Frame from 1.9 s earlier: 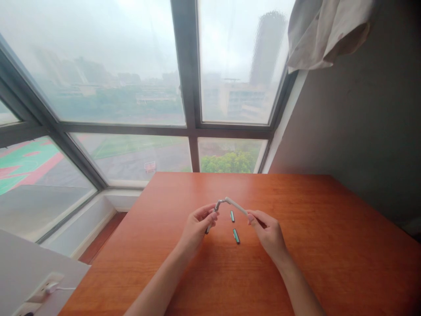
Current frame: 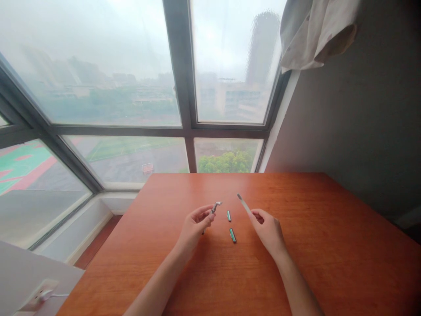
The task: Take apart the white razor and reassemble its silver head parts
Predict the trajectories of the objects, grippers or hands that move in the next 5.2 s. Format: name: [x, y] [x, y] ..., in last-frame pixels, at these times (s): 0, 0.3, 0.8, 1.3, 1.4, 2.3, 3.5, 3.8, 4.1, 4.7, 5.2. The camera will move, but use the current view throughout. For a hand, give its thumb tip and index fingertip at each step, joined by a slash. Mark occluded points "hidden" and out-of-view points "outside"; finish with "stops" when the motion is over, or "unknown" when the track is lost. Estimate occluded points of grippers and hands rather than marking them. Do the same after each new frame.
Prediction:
white toothbrush: [252, 216] [263, 218] [262, 220] [264, 226] [264, 225] [264, 223] [259, 222] stops
razor cartridge with green strip: [233, 235] [233, 235] [233, 235] [233, 235] [233, 235] [233, 235] [232, 234] [232, 234] [232, 234] [227, 233] [230, 214]
right hand: [250, 213]/[248, 216] [259, 216]/[260, 220] [261, 219]/[262, 223] [263, 218]/[263, 223] [262, 217]/[263, 221] [262, 220]/[261, 220] [236, 243]/[228, 234] [237, 242]/[231, 237] [237, 243]/[233, 238] [232, 240]/[232, 238] [233, 215]/[228, 207]

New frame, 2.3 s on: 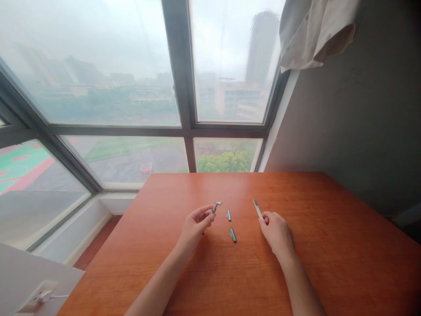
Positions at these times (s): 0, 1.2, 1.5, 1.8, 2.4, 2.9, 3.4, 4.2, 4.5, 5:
white and silver razor handle: [212, 214] [210, 213] [210, 214] [210, 214] [210, 213] [215, 214] [221, 219] stops
razor cartridge with green strip: [233, 235] [232, 233] [232, 233] [232, 233] [227, 233] [230, 214] [235, 213] stops
left hand: [215, 216]/[215, 208] [213, 214]/[214, 207] [214, 215]/[214, 207] [214, 215]/[215, 207] [213, 214]/[214, 208] [217, 216]/[217, 211] [225, 224]/[225, 218] stops
right hand: [262, 219]/[261, 220] [236, 243]/[228, 234] [237, 242]/[231, 236] [237, 242]/[233, 238] [232, 240]/[232, 238] [233, 214]/[228, 207] [241, 219]/[235, 207] [240, 219]/[234, 207] [239, 221]/[234, 207] [238, 223]/[235, 210]

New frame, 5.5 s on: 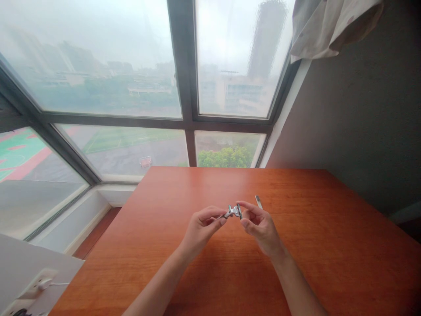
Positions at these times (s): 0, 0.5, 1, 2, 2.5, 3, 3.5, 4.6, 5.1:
razor cartridge with green strip: [239, 212] [242, 215] [243, 216] [244, 217] [243, 215] [242, 214] [241, 213] [241, 213] [233, 201]
right hand: [241, 221]/[237, 204] [244, 225]/[239, 206] [244, 225]/[241, 206] [245, 229]/[239, 209] [243, 226]/[239, 208] [243, 223]/[239, 206] [242, 222]/[238, 207] [242, 220]/[239, 208] [235, 213]/[231, 211]

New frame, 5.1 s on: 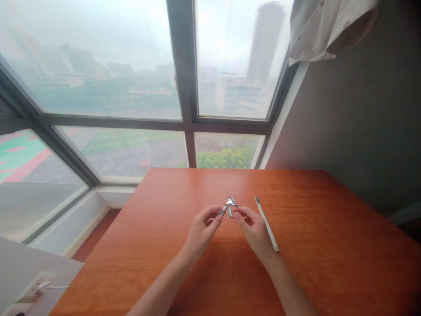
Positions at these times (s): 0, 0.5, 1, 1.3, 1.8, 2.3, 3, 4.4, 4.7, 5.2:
white and silver razor handle: [221, 213] [228, 225] [233, 225] [233, 226] [257, 219] [260, 222] [259, 219] [264, 220] stops
razor cartridge with green strip: [233, 203] [235, 206] [233, 201] [232, 202] [254, 196] [253, 202] stops
razor cartridge with green strip: [230, 212] [230, 212] [230, 212] [230, 212] [230, 212] [230, 212] [230, 212] [235, 219] [272, 222] [279, 238]
left hand: [224, 217]/[226, 212] [230, 223]/[228, 225] [229, 219]/[235, 221] [229, 220]/[234, 228] [228, 222]/[230, 229] stops
right hand: [235, 214]/[231, 212] [230, 217]/[226, 215] [229, 218]/[226, 219] [230, 218]/[228, 220] [255, 211]/[255, 215] [260, 213]/[261, 218] [258, 213]/[260, 217] [238, 225]/[236, 219] [274, 228]/[270, 220] [284, 245]/[274, 232]

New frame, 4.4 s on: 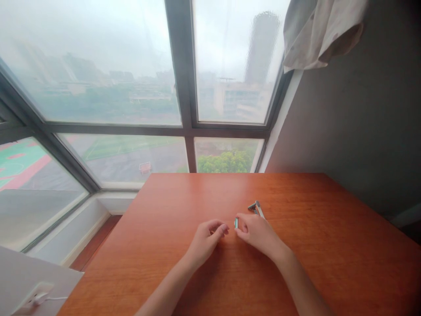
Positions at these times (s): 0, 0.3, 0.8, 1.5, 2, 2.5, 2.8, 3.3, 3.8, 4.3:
razor cartridge with green strip: [236, 224] [273, 226] [280, 242] stops
left hand: [226, 226]/[229, 234] [228, 227]/[230, 235] [228, 227]/[230, 235] [225, 228]/[229, 224] [222, 229]/[226, 233] [221, 231]/[226, 234] [222, 232]/[228, 233] [222, 232]/[228, 234] [221, 232]/[227, 234] [222, 232]/[231, 229]
right hand: [239, 229]/[236, 223] [275, 232]/[271, 224] [286, 249]/[276, 237] [234, 229]/[231, 231] [221, 223]/[221, 235] stops

